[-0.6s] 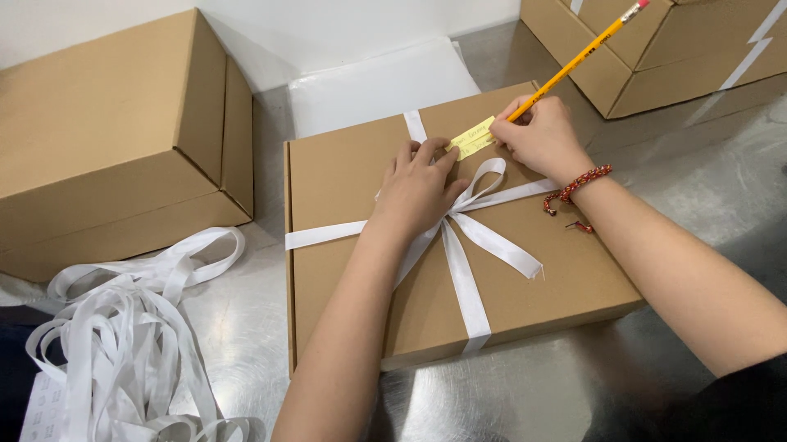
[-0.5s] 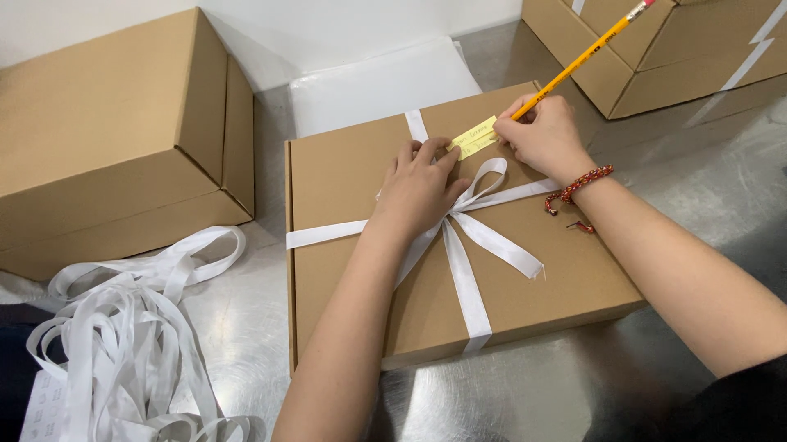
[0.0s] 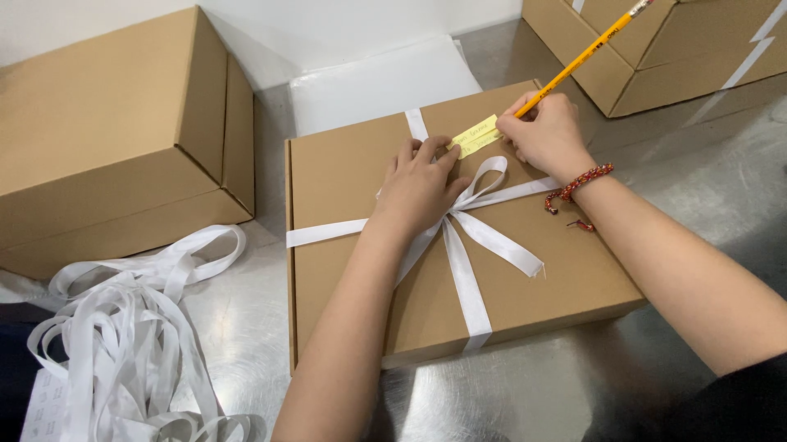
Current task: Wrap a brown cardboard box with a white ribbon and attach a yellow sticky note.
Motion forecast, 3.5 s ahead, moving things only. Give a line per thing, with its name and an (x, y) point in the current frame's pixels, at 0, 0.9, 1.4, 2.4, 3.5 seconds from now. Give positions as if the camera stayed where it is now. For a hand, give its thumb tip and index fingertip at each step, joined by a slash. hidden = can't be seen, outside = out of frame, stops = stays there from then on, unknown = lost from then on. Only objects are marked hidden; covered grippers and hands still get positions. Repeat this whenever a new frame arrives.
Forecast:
yellow pencil with pink eraser: (575, 63) (518, 134) (504, 124) (492, 140) (483, 145)
yellow sticky note with handwriting: (476, 136) (473, 136) (475, 123) (465, 140) (456, 145)
left hand: (464, 182)/(454, 152) (462, 178)/(449, 153) (425, 152)/(418, 130) (426, 158)/(419, 164) (423, 166)/(427, 158)
right hand: (512, 126)/(504, 125) (495, 116)/(493, 99) (501, 111)/(506, 98) (488, 125)/(494, 110) (476, 131)/(484, 116)

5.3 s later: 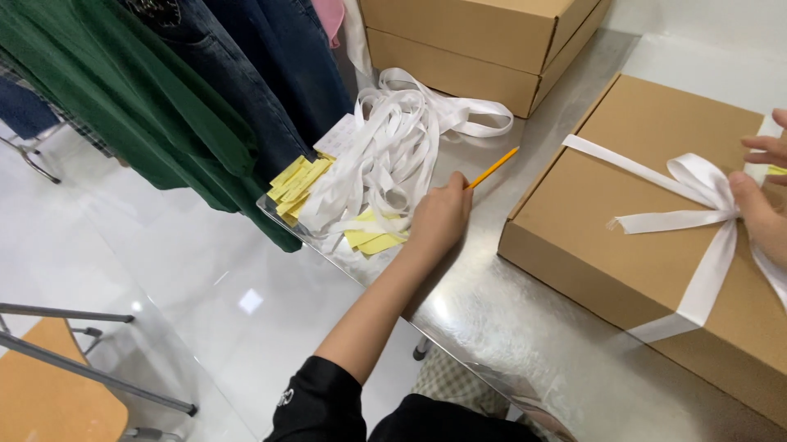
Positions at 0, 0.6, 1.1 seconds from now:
yellow pencil with pink eraser: (477, 180) (422, 171) (455, 165)
left hand: (464, 190)/(455, 189) (414, 182)/(410, 186) (558, 170)/(563, 174)

